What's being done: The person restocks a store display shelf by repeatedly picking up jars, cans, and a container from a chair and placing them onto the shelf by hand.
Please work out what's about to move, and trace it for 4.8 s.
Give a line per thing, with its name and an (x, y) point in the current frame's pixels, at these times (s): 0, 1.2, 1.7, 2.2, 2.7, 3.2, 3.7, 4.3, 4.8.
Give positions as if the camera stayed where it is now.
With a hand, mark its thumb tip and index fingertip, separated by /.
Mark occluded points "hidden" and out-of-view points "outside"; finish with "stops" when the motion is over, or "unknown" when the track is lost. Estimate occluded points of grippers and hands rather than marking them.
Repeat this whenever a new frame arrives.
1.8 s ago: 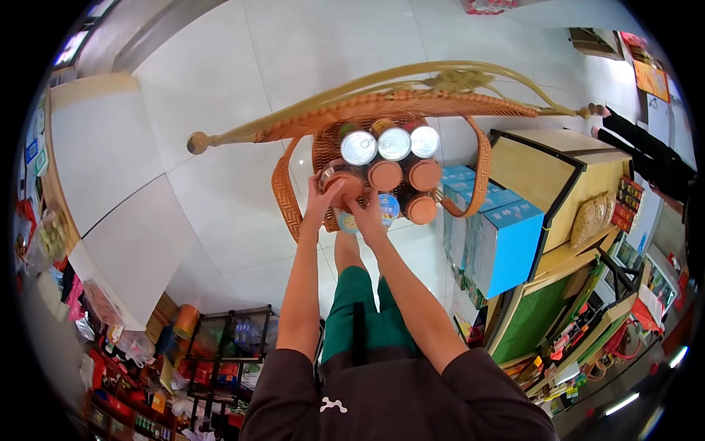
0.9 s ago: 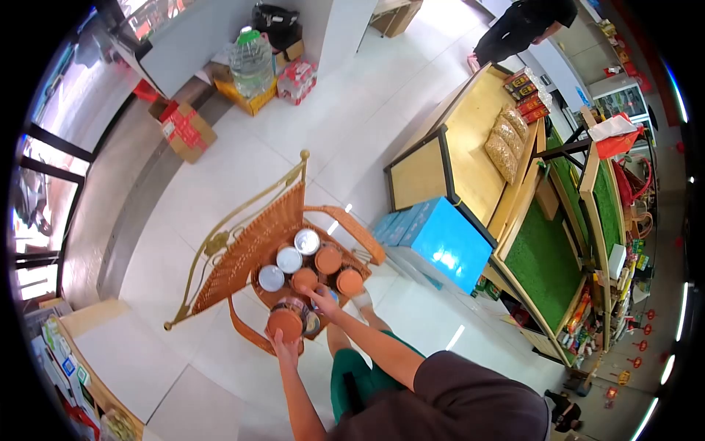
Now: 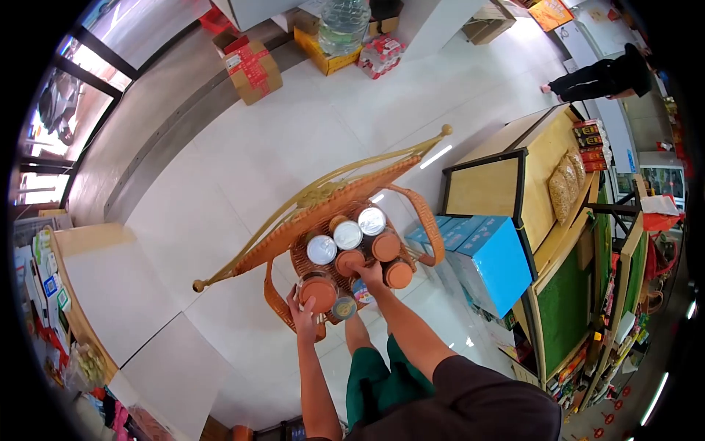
clear jar with terracotta lid: (317, 292) (316, 290) (320, 300) (312, 321) (390, 348) (482, 379) (513, 399) (558, 368) (618, 332)
clear jar with terracotta lid: (350, 262) (342, 264) (345, 268) (372, 294) (463, 361) (513, 403) (514, 424) (568, 391) (622, 350)
left hand: (312, 298)/(296, 287) (316, 296)/(298, 284) (320, 309)/(299, 293) (311, 337)/(292, 315) (400, 366)/(392, 341) (498, 390)/(489, 374) (527, 408)/(523, 392) (571, 373)/(566, 361) (624, 342)/(625, 325)
right hand: (349, 264)/(363, 264) (346, 267)/(357, 260) (349, 273)/(362, 265) (380, 302)/(389, 286) (475, 366)/(470, 341) (518, 409)/(517, 392) (516, 430)/(514, 422) (570, 397)/(568, 388) (624, 357)/(622, 345)

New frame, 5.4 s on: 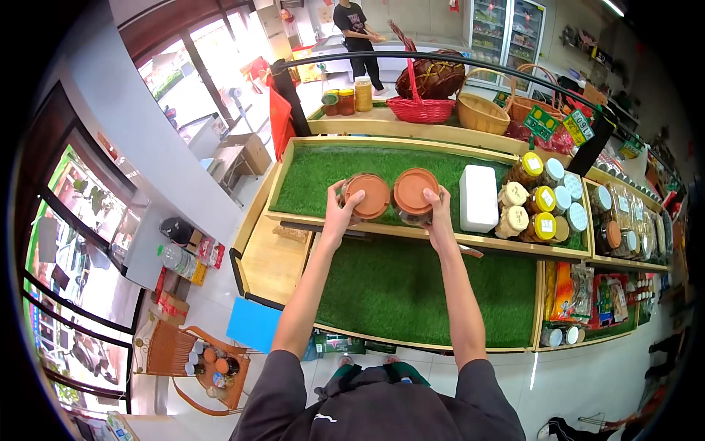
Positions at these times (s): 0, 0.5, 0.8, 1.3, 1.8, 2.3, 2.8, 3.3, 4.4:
clear jar with terracotta lid: (366, 196) (343, 195) (367, 196) (401, 199) (422, 202) (433, 209) (437, 205) stops
clear jar with terracotta lid: (415, 194) (399, 189) (435, 178) (435, 161) stops
left hand: (361, 192)/(345, 184) (333, 188)/(326, 183) (358, 186)/(350, 180) (398, 188)/(386, 185) (422, 190)/(411, 185) (431, 189)/(430, 188) (320, 324)/(315, 317) (278, 436)/(278, 436) (215, 407)/(219, 408)
right hand: (427, 192)/(436, 188) (413, 179)/(404, 184) (441, 169)/(450, 186) (444, 156)/(454, 166) (443, 155)/(454, 163) (440, 199)/(445, 181) (408, 253)/(422, 234) (293, 385)/(294, 373) (222, 373)/(226, 371)

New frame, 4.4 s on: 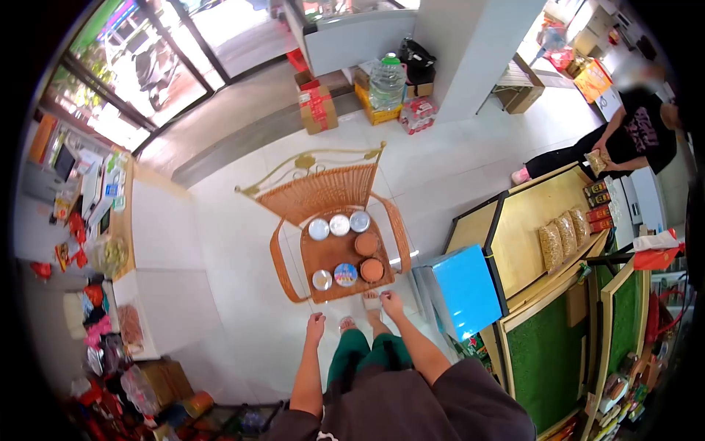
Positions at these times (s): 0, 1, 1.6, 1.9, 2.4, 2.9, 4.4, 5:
can with gold-labelled silver lid: (322, 280) (320, 277) (321, 283) (375, 322) (435, 411) outside (620, 371) (619, 369)
left hand: (323, 315)/(321, 314) (319, 271)/(318, 271) (308, 282)/(308, 277) (363, 315)/(365, 301) (429, 409)/(443, 392) outside/(497, 440) (623, 373)/(621, 365) (623, 372)/(621, 364)
right hand: (381, 294)/(383, 292) (323, 278)/(332, 276) (313, 290)/(328, 280) (373, 331)/(389, 318) (435, 420)/(444, 414) outside (619, 383)/(619, 375) (619, 382)/(617, 376)

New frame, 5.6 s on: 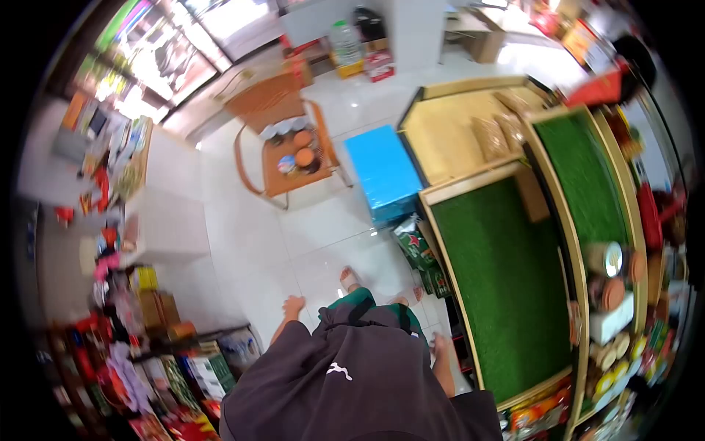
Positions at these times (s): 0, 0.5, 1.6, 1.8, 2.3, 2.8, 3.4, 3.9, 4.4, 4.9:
clear jar with terracotta lid: (302, 139) (302, 139) (302, 139) (302, 139) (306, 147) (288, 134) (289, 148) (304, 237) (311, 326) (406, 346)
left hand: (304, 296)/(291, 297) (291, 270)/(292, 269) (269, 139)/(271, 140) (286, 144)/(288, 146) (300, 140)/(306, 148) (279, 131)/(285, 135) (281, 142)/(295, 134) (298, 230)/(320, 221) (309, 325)/(333, 324) (410, 344)/(425, 337)
right hand: (434, 329)/(434, 332) (388, 233)/(391, 237) (323, 140)/(325, 144) (307, 144)/(313, 146) (306, 144)/(320, 142) (287, 138)/(303, 130) (286, 149)/(307, 153) (295, 247)/(318, 253) (300, 336)/(318, 343) (398, 354)/(410, 360)

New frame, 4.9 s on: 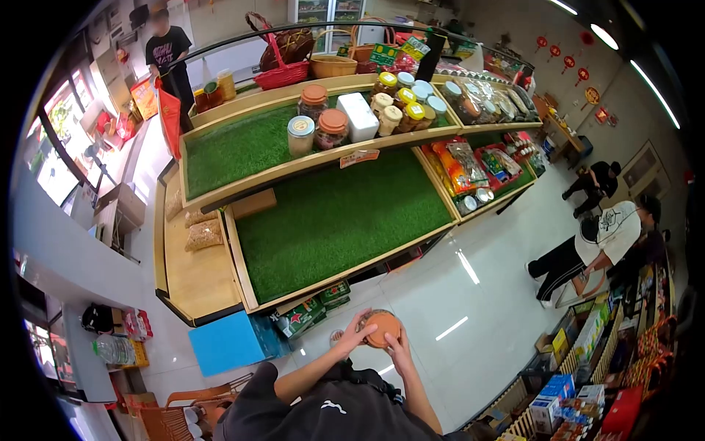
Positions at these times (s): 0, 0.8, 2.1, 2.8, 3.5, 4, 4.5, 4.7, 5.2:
clear jar with terracotta lid: (381, 329) (259, 111) (289, 113) (296, 111) stops
container with colourful blue lid: (232, 431) (232, 431) (232, 431) (232, 431) (232, 431) (232, 431) (232, 431) (233, 431) outside
left hand: (376, 326)/(371, 311) (250, 100)/(252, 109) (272, 111)/(269, 116) (388, 414)/(392, 416) (299, 439)/(299, 439) outside outside/(247, 439) (234, 435)/(241, 433) outside
right hand: (387, 335)/(397, 321) (272, 91)/(276, 89) (298, 98)/(299, 88) (313, 332)/(307, 328) (271, 382)/(269, 377) (248, 406)/(249, 402) (242, 423)/(250, 421) (238, 430)/(242, 422) outside

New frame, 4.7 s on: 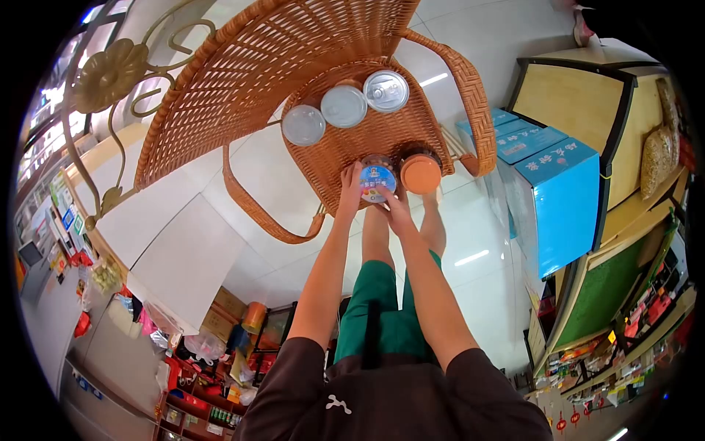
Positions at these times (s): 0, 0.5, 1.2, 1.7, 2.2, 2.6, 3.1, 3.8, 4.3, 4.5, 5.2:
container with colourful blue lid: (377, 181) (371, 273) (483, 335) (501, 370) (546, 366) (609, 369) (659, 352) (666, 329) (660, 327) (660, 324) (661, 321)
left hand: (354, 166)/(354, 164) (359, 258)/(358, 242) (489, 332)/(480, 310) (511, 382)/(509, 360) (553, 375)/(554, 357) (608, 387)/(616, 371) (654, 374)/(660, 362) (664, 348)/(668, 336) (658, 350)/(665, 338) (657, 353)/(664, 339) (531, 343)/(535, 337)
right hand: (381, 189)/(392, 178) (375, 279)/(377, 266) (493, 348)/(482, 329) (502, 377)/(502, 363) (544, 378)/(544, 364) (604, 385)/(609, 372) (651, 372)/(654, 361) (658, 357)/(659, 345) (649, 357)/(652, 350) (636, 367)/(642, 360) (549, 342)/(547, 336)

